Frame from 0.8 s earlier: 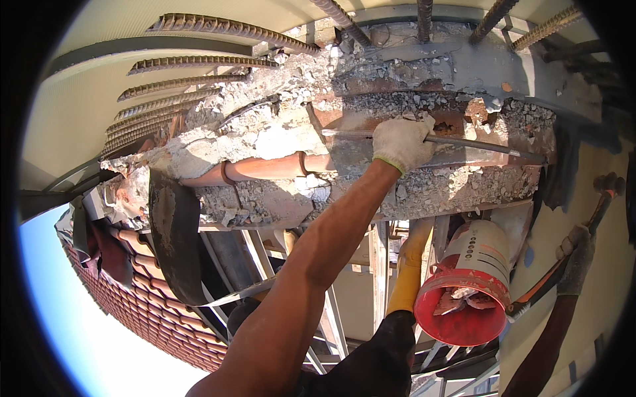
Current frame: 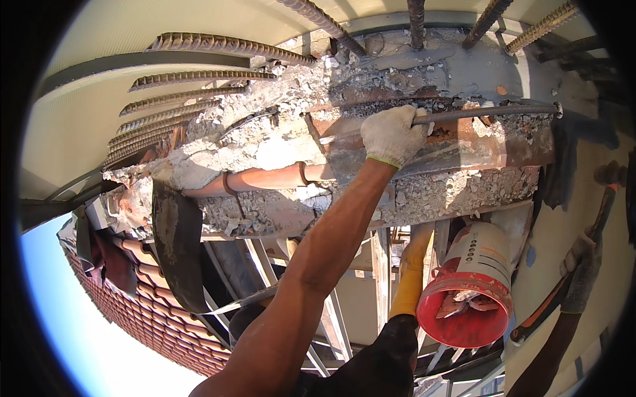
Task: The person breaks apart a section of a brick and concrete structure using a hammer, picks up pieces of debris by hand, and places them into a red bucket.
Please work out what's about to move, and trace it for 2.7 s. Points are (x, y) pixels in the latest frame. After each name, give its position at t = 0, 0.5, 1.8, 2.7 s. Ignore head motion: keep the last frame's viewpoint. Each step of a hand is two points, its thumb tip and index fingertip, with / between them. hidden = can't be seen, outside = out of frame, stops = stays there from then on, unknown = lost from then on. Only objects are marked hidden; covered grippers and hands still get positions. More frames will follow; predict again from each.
long steel chisel bar: (441, 116) (438, 110) (437, 123) (435, 131)
hammer with orange and black handle: (578, 264) (593, 253) (587, 251) (580, 248)
right hand: (586, 236)/(586, 229) (605, 218)/(602, 214) (601, 214)/(599, 217) (588, 216)/(587, 217)

